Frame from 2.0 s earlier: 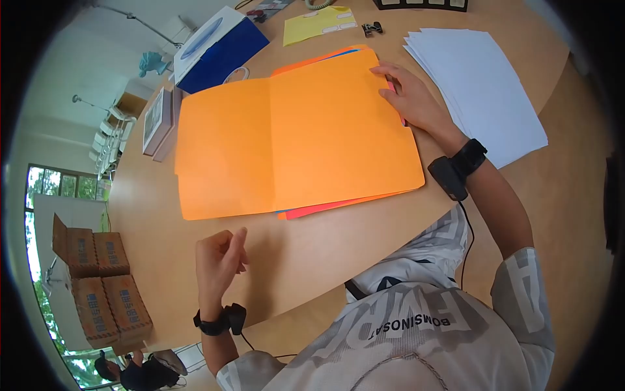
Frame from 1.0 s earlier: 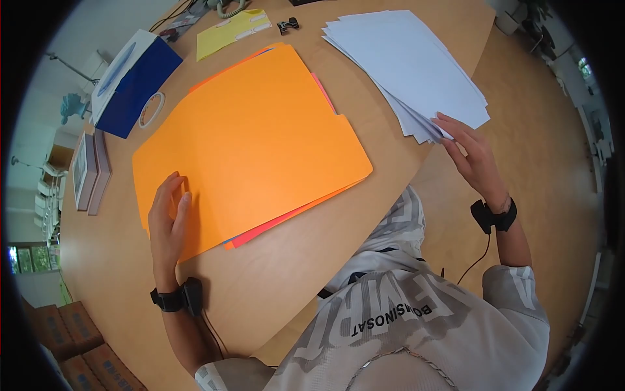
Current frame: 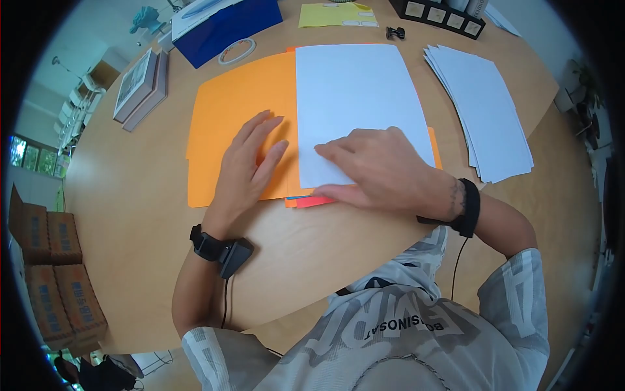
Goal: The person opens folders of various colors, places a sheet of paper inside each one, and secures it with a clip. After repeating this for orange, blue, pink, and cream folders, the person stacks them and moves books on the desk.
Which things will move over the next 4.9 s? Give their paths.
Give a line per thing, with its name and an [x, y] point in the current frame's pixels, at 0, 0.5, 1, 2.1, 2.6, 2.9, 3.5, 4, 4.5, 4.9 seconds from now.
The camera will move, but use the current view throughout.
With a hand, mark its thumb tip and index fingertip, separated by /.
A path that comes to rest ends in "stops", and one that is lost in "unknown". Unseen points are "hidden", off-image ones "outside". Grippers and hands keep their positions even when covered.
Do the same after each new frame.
orange folder: [278, 112] [278, 112] [278, 112] [278, 112] [278, 112] [278, 112] [278, 112] [278, 112] [273, 137] [259, 130]
white sheet of paper: [359, 112] [349, 120] [355, 123] stops
black binder clip: [395, 33] [395, 33] [401, 25] [300, 46] [309, 40] [312, 41] [352, 16] [391, 38] [397, 36] [397, 36]
left hand: [282, 143]/[276, 120] [295, 164]/[289, 125] [301, 168]/[295, 127] [303, 168]/[295, 128] [302, 167]/[294, 129] [304, 168]/[295, 129] [304, 169]/[296, 131] [302, 167]/[294, 129] [263, 204]/[263, 161] [210, 188]/[226, 170]
right hand: [335, 178]/[337, 156] [328, 161]/[331, 116] [379, 26]/[388, 26] [286, 43]/[291, 43] [294, 40]/[303, 41] [296, 39]/[305, 41] [336, 11]/[342, 13] [374, 20]/[382, 14] [352, 120]/[336, 92] [354, 118]/[338, 90]

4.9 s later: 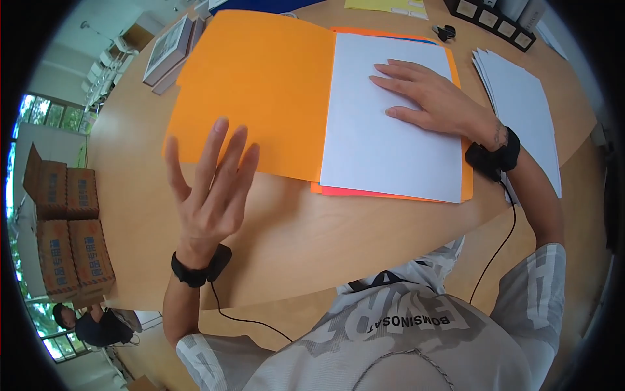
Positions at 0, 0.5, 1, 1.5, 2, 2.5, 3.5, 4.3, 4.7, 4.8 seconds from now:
orange folder: [293, 108] [407, 106] [397, 109] [397, 109] [396, 112] [385, 126] [230, 127] [231, 89] [223, 114] [227, 109]
white sheet of paper: [393, 117] [393, 117] [393, 117] [393, 117] [398, 190] [391, 207] [240, 195] [193, 149] [243, 179] [242, 183]
left hand: [234, 162]/[253, 147] [329, 130]/[339, 93] [343, 146]/[350, 112] [341, 144]/[349, 110] [331, 128]/[330, 90] [326, 105]/[310, 110] [179, 124]/[180, 121] [298, 112]/[288, 85] [256, 132]/[225, 125] [254, 126]/[223, 119]
right hand: [393, 109]/[380, 78] [491, 69]/[484, 69] [407, 13]/[397, 3] [388, 28]/[362, 15] [410, 58]/[391, 38] [414, 119]/[399, 93] [432, 110]/[428, 79] [430, 109]/[425, 80] unknown

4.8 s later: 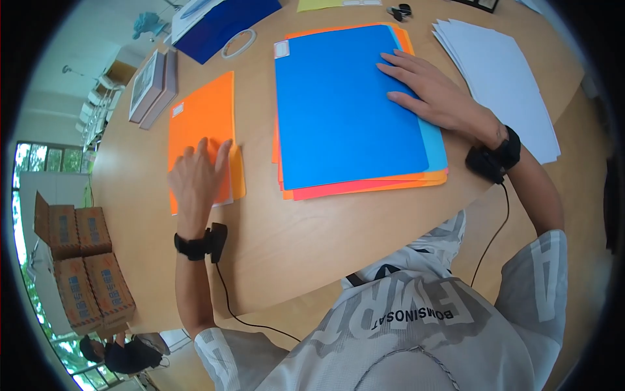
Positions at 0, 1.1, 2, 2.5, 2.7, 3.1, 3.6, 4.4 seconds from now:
orange folder: [205, 135] [184, 158] stops
blue folder: [352, 108] [359, 111] [276, 108] stops
white sheet of paper: [228, 200] [208, 206] stops
white sheet of paper: [498, 83] [498, 83] [498, 83] [503, 89] [501, 88] [477, 108] [364, 84] [363, 106]
left hand: [228, 146]/[202, 145] [299, 112]/[307, 124] [216, 157]/[199, 131] [300, 158]/[292, 130] [303, 160]/[292, 133] [300, 156]/[294, 130] [289, 154]/[282, 121] [320, 182]/[300, 134]
right hand: [393, 95]/[386, 65] [422, 102]/[415, 66] [441, 101]/[436, 69] [496, 125]/[498, 116] [506, 114]/[507, 116] [431, 71]/[450, 85] [299, 93]/[323, 92] [337, 114]/[341, 81]

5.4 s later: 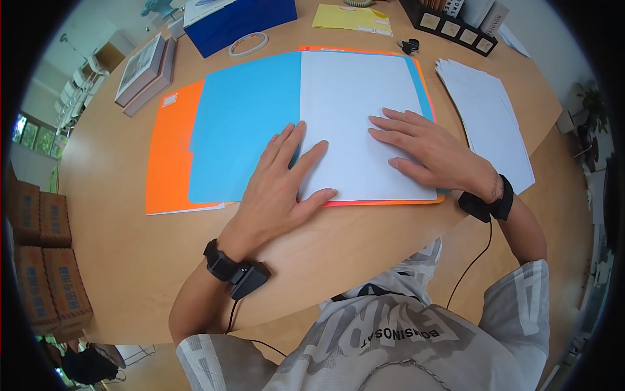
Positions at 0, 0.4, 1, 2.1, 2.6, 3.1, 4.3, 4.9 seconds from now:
blue folder: [278, 115] [278, 115] [278, 115] [278, 115] [278, 115] [278, 115] [273, 128] [355, 79]
black binder clip: [409, 46] [409, 46] [366, 25] [317, 40] [315, 42] [373, 26] [414, 50] [414, 50]
right hand: [396, 159]/[377, 130] [423, 57]/[419, 49] [369, 24]/[363, 30] [317, 40]/[318, 34] [316, 43]/[318, 35] [369, 23]/[372, 22] [379, 137]/[360, 106] [445, 93]/[434, 90]

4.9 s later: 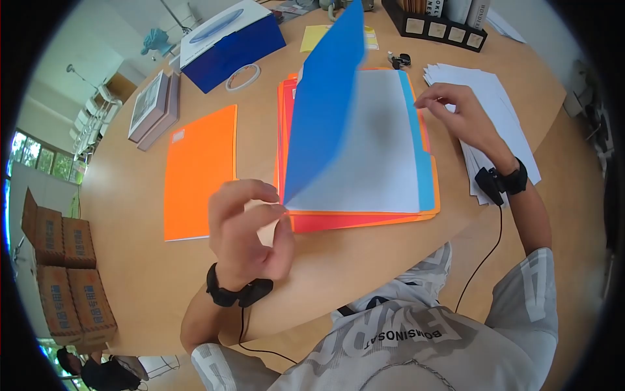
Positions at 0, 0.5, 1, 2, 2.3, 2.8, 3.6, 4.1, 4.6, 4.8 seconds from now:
blue folder: [327, 112] [355, 138] [355, 138] [337, 156] [246, 152] [188, 186] stops
orange folder: [414, 93] [414, 93] [414, 93] [414, 93] [414, 93] [414, 93] [329, 153] [312, 158] [333, 153] [333, 153]
white sheet of paper: [371, 152] [371, 152] [371, 152] [349, 228] [237, 240] [211, 238] stops
white sheet of paper: [493, 109] [493, 109] [493, 109] [493, 109] [493, 109] [493, 109] [493, 109] [493, 109] [493, 109] [487, 131]
left hand: [275, 217]/[277, 209] [330, 207]/[330, 170] [330, 211]/[331, 173] [290, 160]/[272, 163] [183, 159]/[185, 153] [250, 175]/[241, 144] [247, 135]/[261, 143] [168, 209]/[150, 193] [326, 205]/[329, 174] [324, 204]/[328, 173]
right hand: [427, 106]/[417, 103] [408, 54]/[402, 52] [360, 55]/[350, 50] [370, 148]/[342, 130] [397, 96]/[385, 84] [395, 102]/[386, 95] [396, 78]/[400, 59] [379, 119]/[378, 97] [468, 166]/[478, 145] [476, 181]/[484, 163]

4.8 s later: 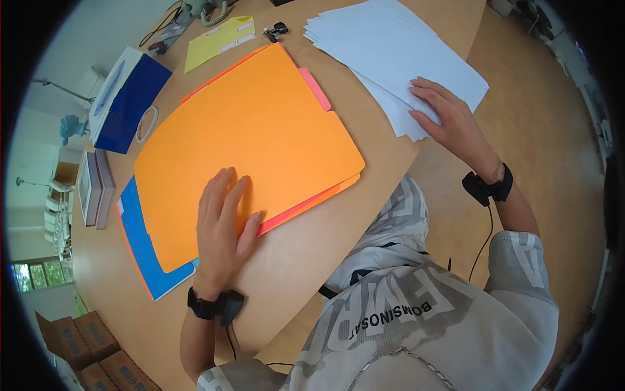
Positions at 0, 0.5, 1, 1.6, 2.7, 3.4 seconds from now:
white sheet of paper: [400, 57] [391, 60] [393, 62] [249, 142] [248, 150] [253, 148]
left hand: [254, 214]/[243, 182] [256, 212]/[244, 183] [257, 212]/[247, 183] [224, 196]/[213, 172] [256, 202]/[237, 176] [255, 204]/[236, 175]
right hand: [413, 116]/[415, 92] [421, 101]/[426, 95] [426, 99]/[428, 94] [241, 154]/[257, 147] [259, 178]/[239, 143] [263, 165]/[251, 133]

